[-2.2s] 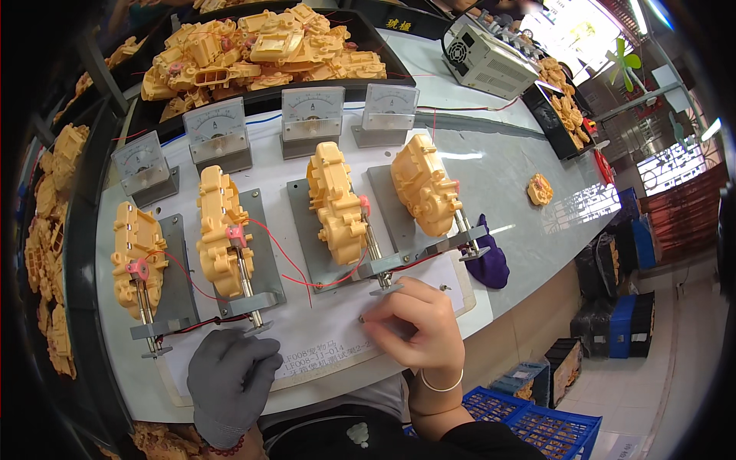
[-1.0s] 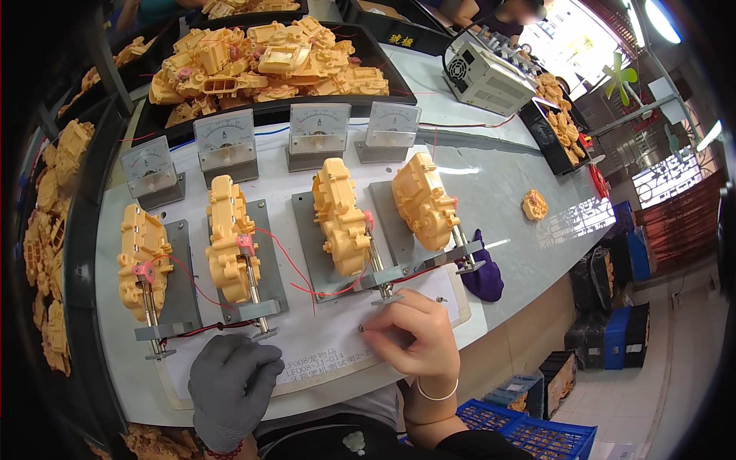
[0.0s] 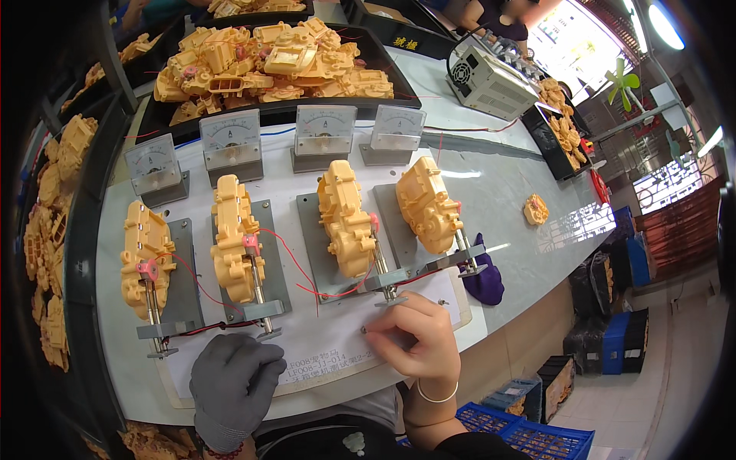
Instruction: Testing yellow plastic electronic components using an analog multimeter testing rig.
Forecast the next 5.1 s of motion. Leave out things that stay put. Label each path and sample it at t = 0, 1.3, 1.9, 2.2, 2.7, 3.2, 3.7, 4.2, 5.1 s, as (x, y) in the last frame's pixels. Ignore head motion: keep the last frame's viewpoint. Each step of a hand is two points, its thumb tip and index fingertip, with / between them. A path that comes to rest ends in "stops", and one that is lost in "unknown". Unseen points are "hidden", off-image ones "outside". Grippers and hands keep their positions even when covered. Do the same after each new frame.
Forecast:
left hand: (276, 368)/(272, 355) (292, 355)/(287, 343) (294, 359)/(287, 347) (294, 360)/(287, 347) (295, 361)/(288, 347) (292, 359)/(285, 348) (291, 359)/(285, 348) (294, 361)/(287, 348) (275, 371)/(269, 361)
right hand: (372, 335)/(377, 330) (381, 322)/(386, 319) (382, 328)/(386, 323) stops

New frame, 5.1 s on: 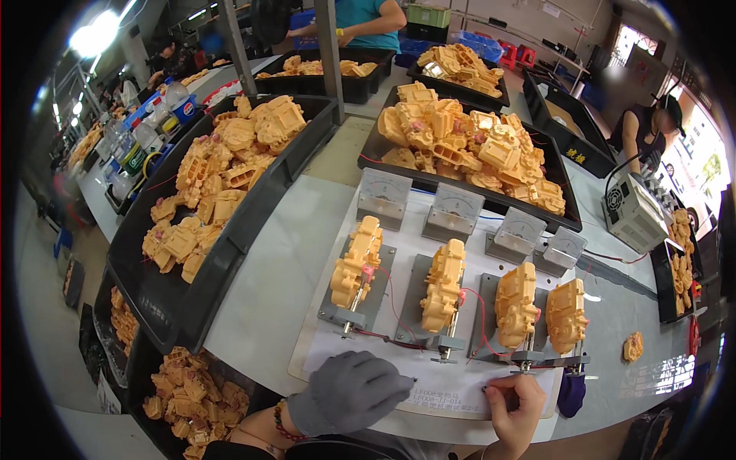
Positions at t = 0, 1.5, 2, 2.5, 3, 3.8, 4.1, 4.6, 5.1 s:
left hand: (399, 389)/(402, 380) (412, 385)/(414, 374) stops
right hand: (488, 388)/(495, 387) (534, 393)/(540, 388) (534, 391)/(540, 389) (535, 390)/(541, 390) (535, 390)/(541, 390) (536, 389)/(541, 389) (542, 384)/(546, 387) (546, 388)/(550, 384) (547, 389)/(552, 381)

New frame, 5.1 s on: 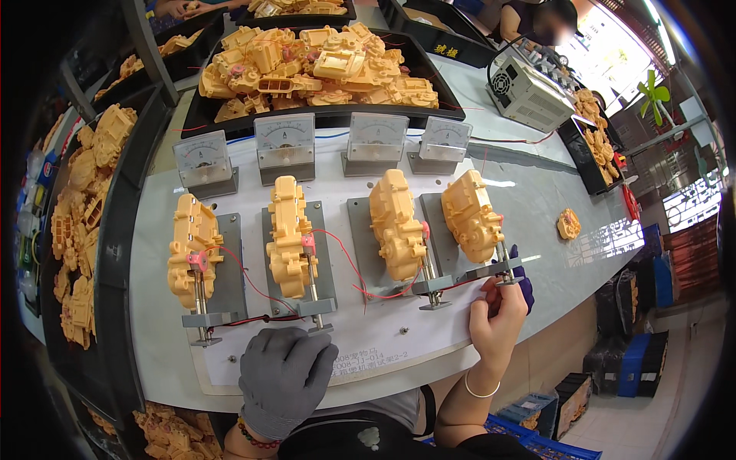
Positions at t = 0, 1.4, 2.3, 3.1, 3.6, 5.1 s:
left hand: (328, 351)/(322, 339) (324, 349)/(314, 348) (323, 351)/(312, 348) (267, 359)/(251, 353) (237, 345)/(225, 343) (323, 332)/(261, 242)
right hand: (486, 301)/(488, 290) (405, 331)/(408, 326) (407, 333)/(413, 329) (411, 324)/(415, 318) (480, 305)/(487, 297) (474, 296)/(438, 215)

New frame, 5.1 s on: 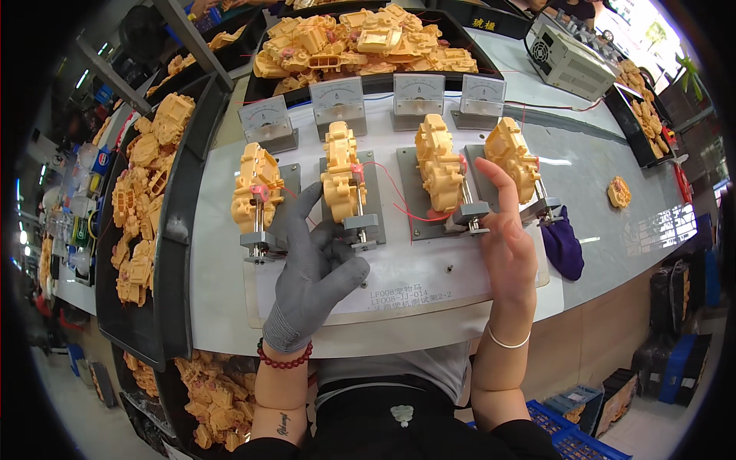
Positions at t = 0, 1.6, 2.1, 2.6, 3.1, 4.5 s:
left hand: (367, 260)/(316, 186) (328, 306)/(327, 297) (354, 294)/(349, 287) (362, 294)/(353, 290) stops
right hand: (507, 222)/(478, 162) (438, 287)/(443, 274) (452, 287)/(456, 274) (450, 288)/(458, 278) stops

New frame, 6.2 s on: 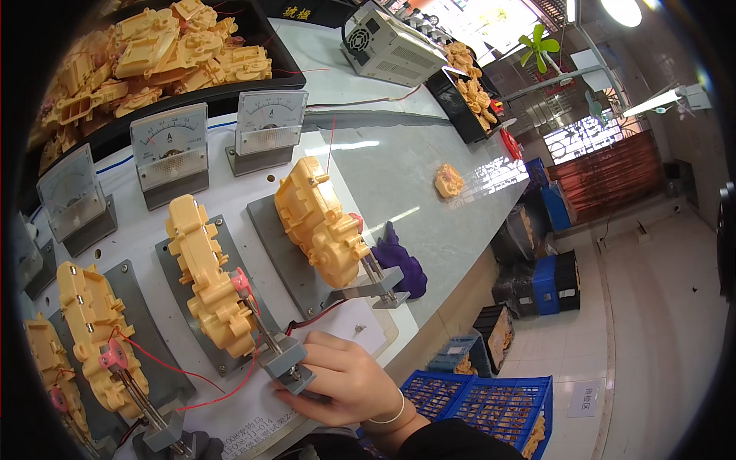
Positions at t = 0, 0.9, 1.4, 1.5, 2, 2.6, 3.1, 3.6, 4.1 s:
left hand: (209, 436)/(200, 436) (211, 436)/(195, 431) (209, 433)/(195, 431) (208, 434)/(199, 436) (215, 452)/outside outside (226, 450)/(213, 449) outside unknown

